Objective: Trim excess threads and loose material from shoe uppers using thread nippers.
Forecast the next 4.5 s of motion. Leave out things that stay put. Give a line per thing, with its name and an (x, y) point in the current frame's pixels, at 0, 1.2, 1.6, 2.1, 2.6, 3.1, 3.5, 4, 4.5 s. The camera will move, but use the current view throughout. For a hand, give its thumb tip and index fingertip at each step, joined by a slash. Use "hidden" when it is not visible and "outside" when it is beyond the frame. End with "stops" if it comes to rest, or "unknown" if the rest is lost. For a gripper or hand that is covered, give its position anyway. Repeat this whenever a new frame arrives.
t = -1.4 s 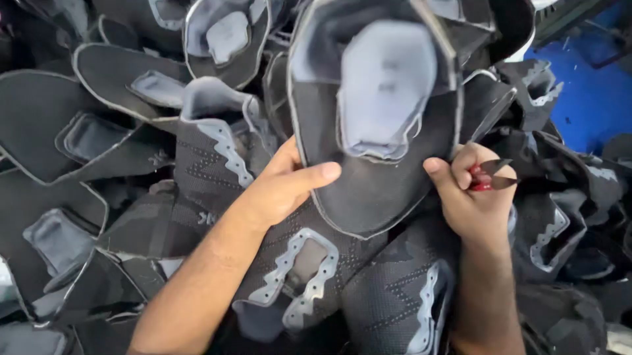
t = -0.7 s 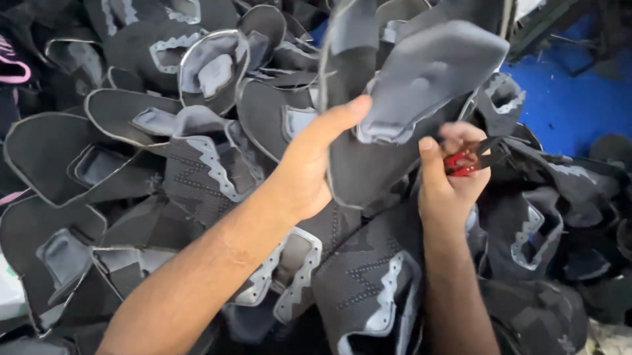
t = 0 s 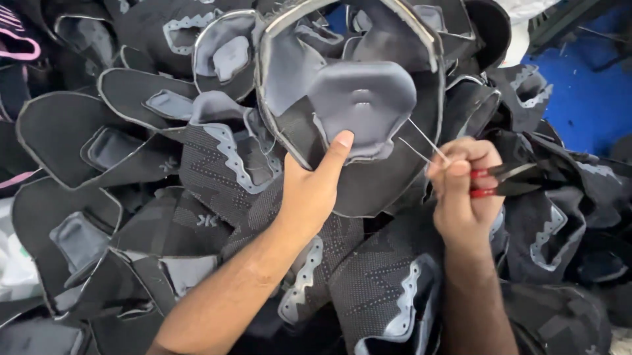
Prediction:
black shoe upper with grey tongue: (354, 108) (321, 156) (324, 157) (319, 159) (332, 161) (321, 159) (364, 142) (323, 139) (274, 132)
red-handled thread nippers: (496, 181) (395, 254) (392, 184) (449, 171) (441, 181) (420, 211) (465, 208) (424, 210) (401, 193)
left hand: (345, 136)/(342, 114) (345, 207)/(353, 194) (322, 162)/(331, 161) (322, 165)/(326, 161) (318, 253)/(310, 265) (327, 222)/(329, 233) (343, 214)/(345, 221) (333, 190)/(330, 150) (322, 197)/(299, 149)
right hand: (458, 162)/(453, 164) (366, 238)/(364, 242) (372, 189)/(400, 182) (417, 170)/(432, 176) (403, 176)/(402, 162) (390, 207)/(391, 216) (428, 199)/(432, 183) (388, 198)/(416, 169) (381, 198)/(401, 179)

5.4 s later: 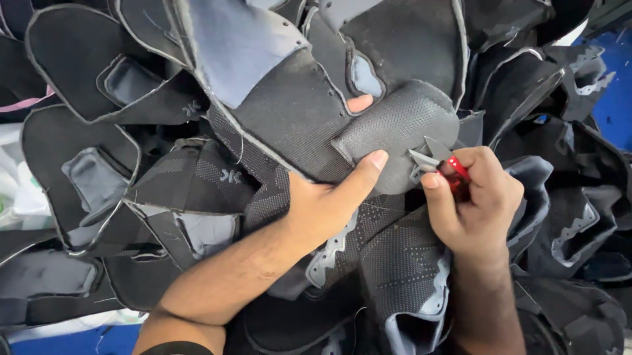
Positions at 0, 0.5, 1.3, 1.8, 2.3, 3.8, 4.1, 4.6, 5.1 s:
black shoe upper with grey tongue: (341, 97) (321, 95) (302, 88) (313, 94) (304, 97) (357, 105) (348, 107) (338, 101) (316, 110)
red-handled thread nippers: (445, 167) (442, 167) (447, 171) (433, 180) (463, 175) (455, 171) (459, 177) (539, 180) (514, 196)
left hand: (379, 158)/(363, 113) (373, 158)/(351, 114) (353, 141)/(328, 98) (362, 150)/(337, 102) (361, 154)/(336, 109) (392, 168)/(378, 116) (388, 170)/(375, 122) (384, 161)/(365, 112) (386, 167)/(361, 116)
right hand: (427, 169)/(450, 171) (422, 170)/(445, 169) (421, 171)/(453, 167) (407, 184)/(444, 182) (440, 178)/(465, 179) (435, 173)/(462, 183) (434, 182)/(463, 188) (539, 190)/(519, 187) (476, 198)/(483, 199)

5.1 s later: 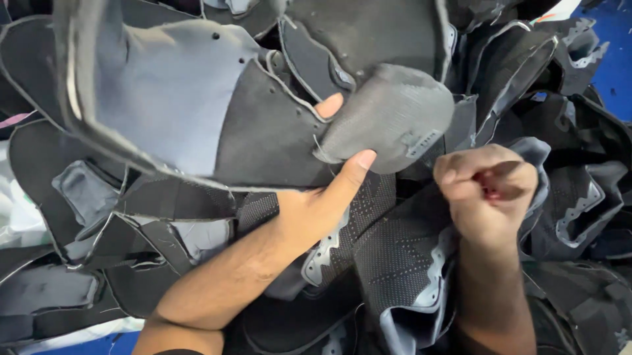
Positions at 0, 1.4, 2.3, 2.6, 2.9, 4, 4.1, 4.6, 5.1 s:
black shoe upper with grey tongue: (291, 108) (318, 108) (328, 105) (335, 107) (350, 103) (381, 157) (354, 151) (437, 192) (391, 178)
red-handled thread nippers: (494, 181) (473, 144) (476, 138) (451, 164) (451, 188) (568, 146) (514, 173) (507, 170) (500, 168)
left hand: (366, 161)/(337, 111) (370, 166)/(356, 126) (376, 167)/(367, 127) (381, 168)/(359, 105) (386, 174)/(370, 109) (302, 226)/(345, 182) (315, 232)/(353, 183) (395, 225)/(411, 200) (306, 116)/(299, 83)
right hand: (455, 186)/(466, 186) (467, 153)/(464, 162) (475, 155)/(466, 167) (427, 170)/(456, 168) (427, 200)/(452, 181) (524, 158)/(475, 138) (473, 187)/(460, 185) (445, 173)/(439, 133) (467, 158)/(457, 146)

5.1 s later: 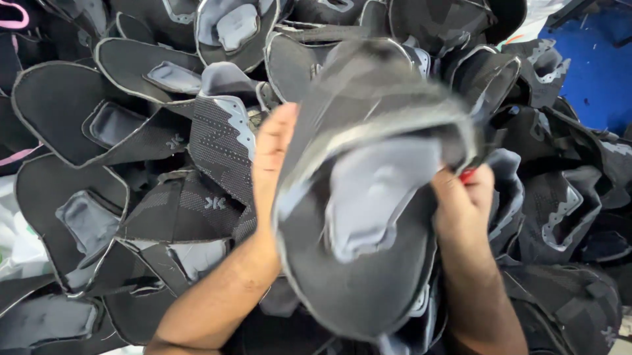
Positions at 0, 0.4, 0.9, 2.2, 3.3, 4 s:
black shoe upper with grey tongue: (367, 187) (356, 161) (331, 184) (323, 177) stops
red-handled thread nippers: (468, 173) (465, 173) (414, 200) (428, 178) (504, 232) hidden
left hand: (285, 137)/(279, 108) (397, 269)/(410, 212) (373, 196)/(376, 181) (361, 213)/(364, 208) (375, 219)/(394, 206) (352, 185)/(350, 175)
right hand: (438, 165)/(428, 155) (430, 171)/(420, 149) (395, 221)/(381, 196) (417, 181)/(430, 178) (427, 240)/(476, 242) (460, 186)/(450, 181)

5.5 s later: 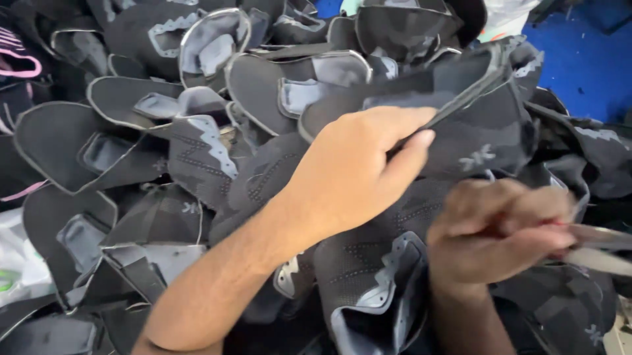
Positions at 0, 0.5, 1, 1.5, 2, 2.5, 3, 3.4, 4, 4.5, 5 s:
black shoe upper with grey tongue: (430, 118) (386, 121) (361, 119) (366, 117) (370, 116) (371, 116) (375, 111) (362, 118) (363, 116) (370, 111) (349, 114)
red-handled thread nippers: (568, 245) (491, 167) (433, 164) (415, 176) (418, 176) (414, 174) (419, 176) (411, 178) (403, 176) (532, 167) (440, 160)
left hand: (424, 141)/(431, 118) (377, 168)/(380, 161) (346, 155)/(351, 155) (359, 171)/(360, 169) (362, 178)/(361, 177) (360, 176)/(358, 175) (348, 173)/(348, 175) (320, 148)/(329, 152) (351, 193)/(356, 193) (353, 192)/(369, 176) (371, 197)/(354, 157)
right hand: (564, 247)/(512, 217) (513, 189)/(473, 165) (428, 185)/(444, 174) (399, 180)/(421, 188) (399, 177)/(423, 184) (396, 174)/(420, 184) (397, 179)/(421, 185) (389, 181)/(416, 181) (386, 179)/(409, 182) (515, 139)/(501, 144) (401, 178)/(428, 138)

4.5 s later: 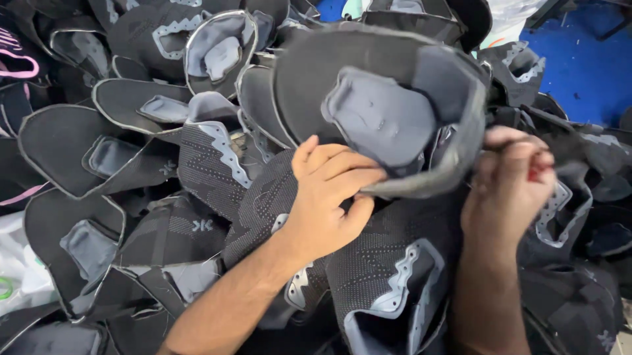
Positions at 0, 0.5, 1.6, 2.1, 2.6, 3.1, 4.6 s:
black shoe upper with grey tongue: (380, 113) (361, 117) (351, 132) (350, 126) (342, 121) (343, 127) (358, 107)
red-handled thread nippers: (541, 168) (449, 161) (433, 180) (427, 180) (420, 180) (388, 203) (502, 193)
left hand: (363, 195)/(380, 178) (384, 200)/(367, 160) (369, 191)/(346, 155) (345, 172)/(340, 174) (355, 264)/(374, 205) (244, 173)/(309, 167) (389, 215)/(389, 202)
right hand: (523, 140)/(508, 145) (411, 180)/(437, 140) (404, 179)/(415, 174) (435, 199)/(420, 176) (396, 184)/(429, 176) (367, 205)/(407, 199) (431, 173)/(458, 196)

